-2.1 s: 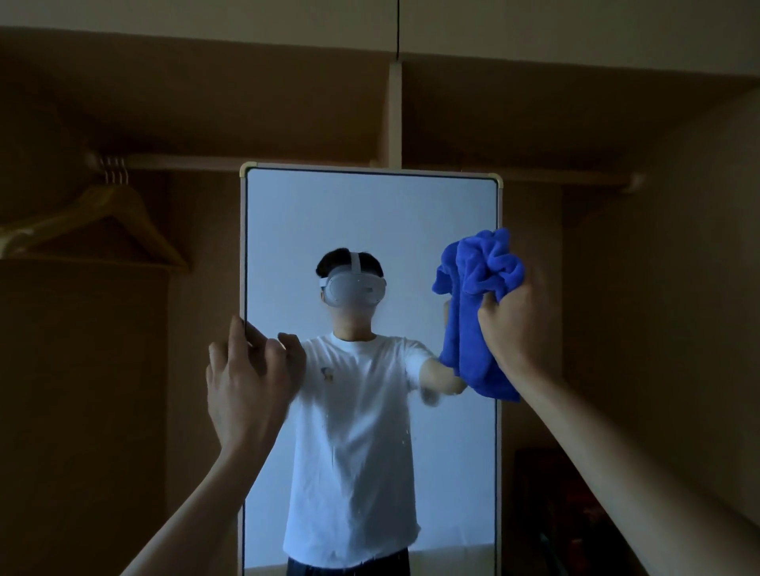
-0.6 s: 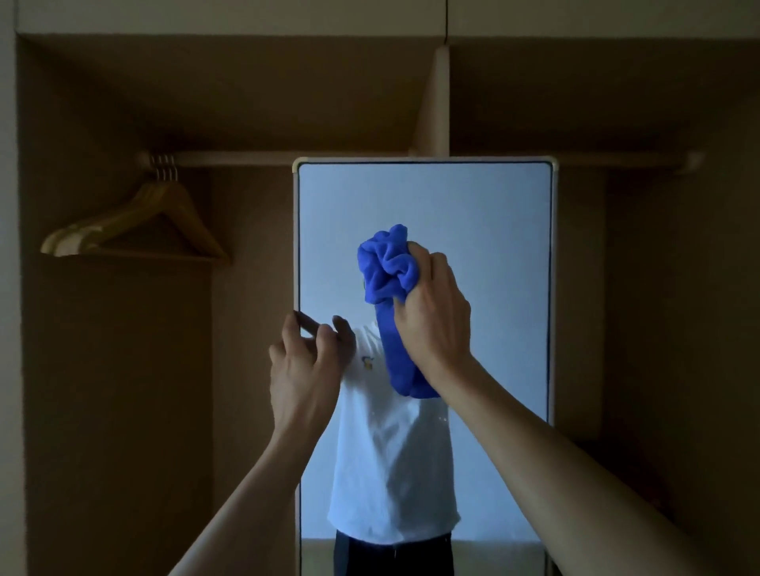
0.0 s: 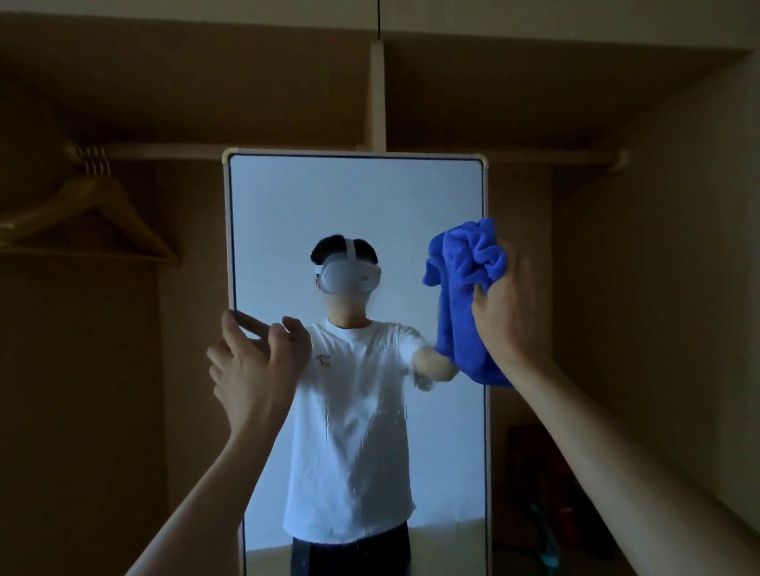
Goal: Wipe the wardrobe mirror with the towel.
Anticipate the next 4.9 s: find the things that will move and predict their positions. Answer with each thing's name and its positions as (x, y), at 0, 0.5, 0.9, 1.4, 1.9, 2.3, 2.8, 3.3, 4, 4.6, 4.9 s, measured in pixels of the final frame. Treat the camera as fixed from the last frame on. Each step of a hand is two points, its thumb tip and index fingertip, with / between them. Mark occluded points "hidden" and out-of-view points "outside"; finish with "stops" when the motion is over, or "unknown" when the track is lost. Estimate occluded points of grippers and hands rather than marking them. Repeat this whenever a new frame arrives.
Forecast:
blue towel: (470, 289) (437, 293) (347, 312) (273, 339) (263, 370) (268, 463) (294, 361) (316, 434) (358, 353) (378, 420) (402, 353)
left hand: (275, 326)/(229, 310) (267, 334)/(230, 308) (242, 382)/(240, 359) (205, 373)/(244, 375) (187, 386)/(242, 382) (193, 400)/(241, 400) (229, 409)/(257, 414) (272, 438)/(252, 408) (282, 432)/(232, 408) (285, 440)/(231, 416) (291, 438)/(230, 418)
right hand: (480, 285)/(490, 251) (446, 291)/(456, 250) (353, 308)/(350, 277) (288, 338)/(268, 316) (269, 358)/(252, 342) (260, 454)/(245, 429) (297, 358)/(289, 339) (317, 415)/(304, 405) (364, 350)/(354, 340) (379, 411)/(361, 393) (404, 349)/(399, 341)

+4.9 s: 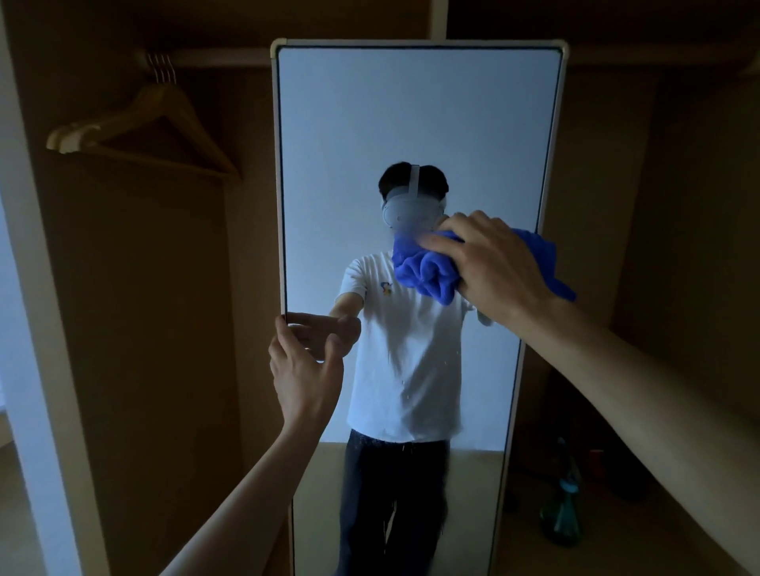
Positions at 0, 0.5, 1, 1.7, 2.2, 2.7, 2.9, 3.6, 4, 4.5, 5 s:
blue towel: (439, 267) (452, 350) (499, 256) (508, 322) (520, 294) (477, 292) (417, 292) (292, 304) (373, 302) (500, 311) (466, 318)
left hand: (330, 336)/(279, 313) (329, 335)/(280, 313) (329, 335)/(279, 314) (331, 339)/(281, 315) (333, 318)/(281, 296) (289, 315)/(282, 296) (282, 313)/(282, 294) (252, 310)/(296, 308) (273, 317)/(278, 296) (286, 327)/(278, 304) (293, 367)/(282, 336)
right hand: (441, 262)/(438, 256) (450, 339)/(432, 322) (504, 264)/(483, 229) (506, 312)/(503, 289) (533, 294)/(548, 251) (478, 288)/(489, 252) (425, 288)/(432, 260) (290, 297)/(312, 263) (378, 305)/(389, 261) (509, 291)/(512, 284) (469, 304)/(476, 290)

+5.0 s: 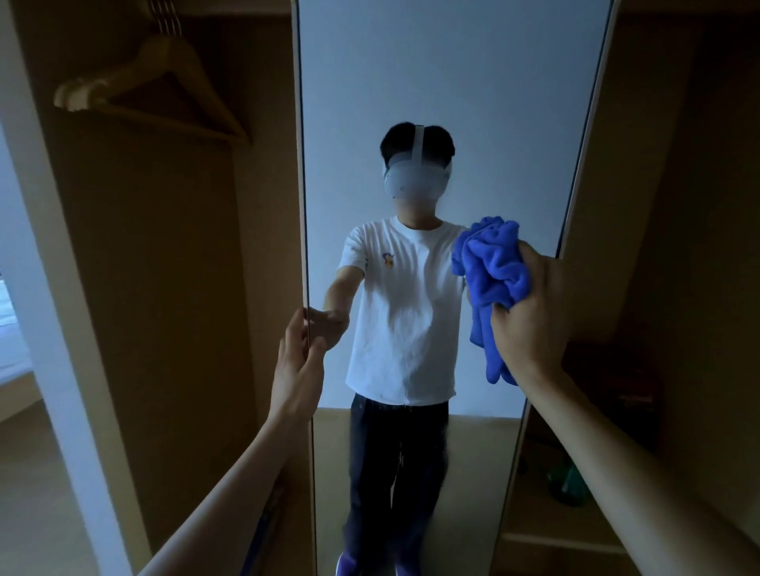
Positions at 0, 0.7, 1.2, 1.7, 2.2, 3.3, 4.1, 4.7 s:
blue towel: (492, 287) (333, 320) (328, 374) (336, 361) (347, 376) (390, 361) (441, 316) (443, 396)
left hand: (315, 335)/(302, 304) (284, 330)/(310, 317) (276, 334)/(311, 328) (278, 333)/(308, 324) (290, 348)/(308, 332) (336, 373)/(313, 344) (350, 374)/(304, 346) (351, 379)/(302, 349)
right hand: (495, 273)/(502, 260) (339, 308)/(327, 282) (329, 368)/(316, 342) (339, 349)/(327, 326) (352, 365)/(336, 341) (390, 354)/(379, 328) (442, 307)/(432, 277) (443, 392)/(426, 364)

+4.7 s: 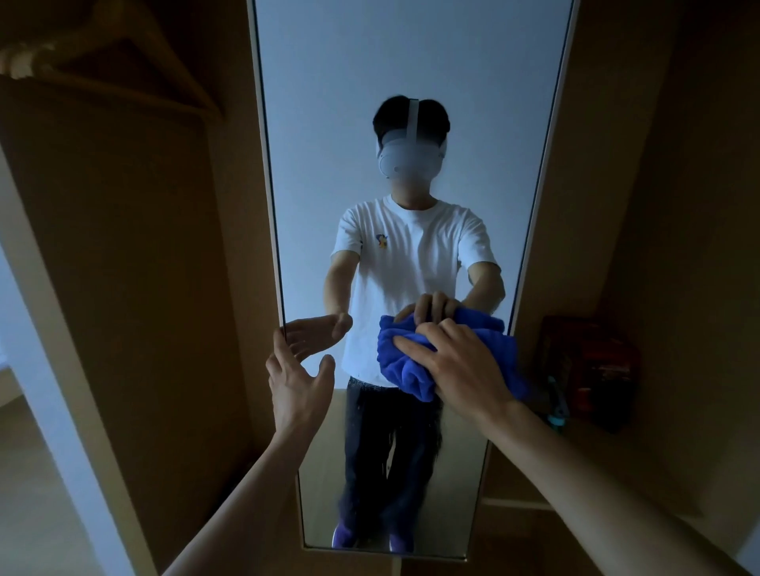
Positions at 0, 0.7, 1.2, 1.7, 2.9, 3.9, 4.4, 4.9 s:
blue towel: (418, 368) (463, 341) (487, 327) (487, 348) (457, 340) (299, 339) (441, 337) (485, 343)
left hand: (327, 355)/(277, 327) (329, 360)/(278, 331) (327, 363)/(278, 332) (326, 366)/(278, 334) (301, 356)/(290, 324) (276, 336)/(294, 327) (283, 345)/(287, 335) (295, 340)/(293, 333)
right hand: (418, 365)/(401, 337) (459, 330)/(445, 304) (496, 321)/(474, 296) (498, 362)/(484, 319) (464, 326)/(465, 309) (290, 338)/(317, 304) (443, 330)/(460, 302) (491, 334)/(512, 314)

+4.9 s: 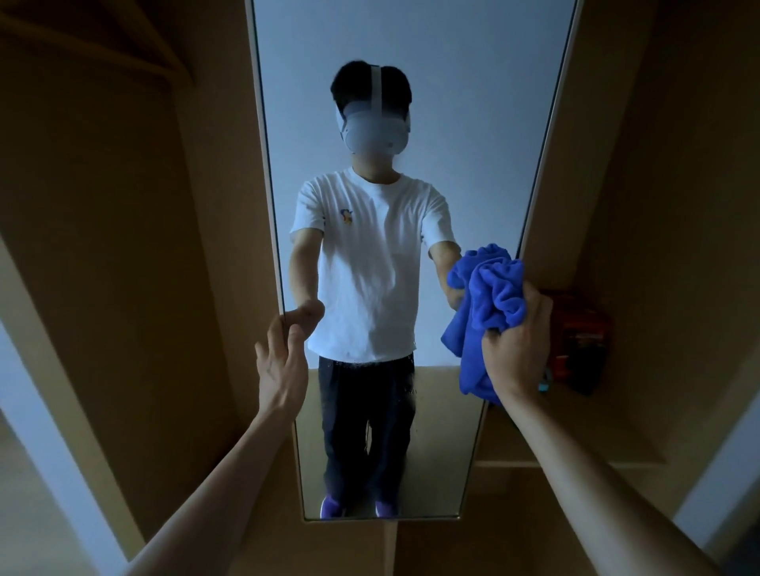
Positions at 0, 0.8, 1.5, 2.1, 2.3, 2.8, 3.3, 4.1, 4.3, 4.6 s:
blue towel: (487, 316) (334, 328) (312, 362) (318, 418) (317, 381) (313, 405) (335, 403) (375, 419) (382, 406) (399, 360)
left hand: (297, 319)/(291, 312) (280, 344)/(289, 319) (266, 339)/(296, 345) (272, 357)/(292, 352) (268, 364)/(294, 362) (264, 370)/(296, 370) (274, 381)/(290, 367) (321, 413)/(294, 369) (321, 412)/(289, 368) (326, 407)/(281, 370)
right hand: (493, 307)/(512, 287) (338, 328)/(339, 293) (311, 360)/(301, 326) (316, 430)/(307, 393) (316, 381)/(304, 347) (313, 406)/(300, 374) (342, 404)/(320, 372) (375, 420)/(355, 396) (383, 405)/(363, 378) (396, 362)/(385, 330)

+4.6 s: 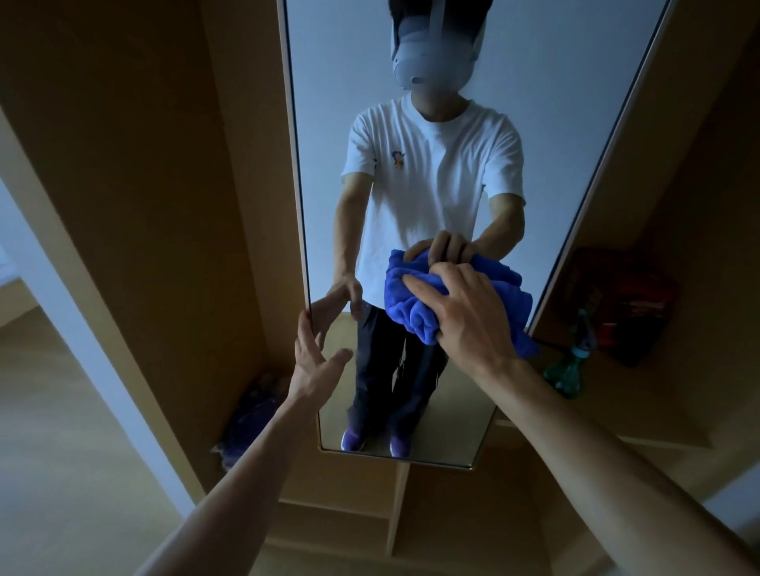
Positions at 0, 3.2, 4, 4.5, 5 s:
blue towel: (425, 309) (530, 325) (464, 319) (405, 320) (346, 321)
left hand: (346, 349)/(302, 307) (352, 345)/(301, 304) (333, 336)/(311, 307) unknown
right hand: (422, 311)/(414, 274) (523, 323)/(550, 294) (464, 336)/(492, 290) unknown

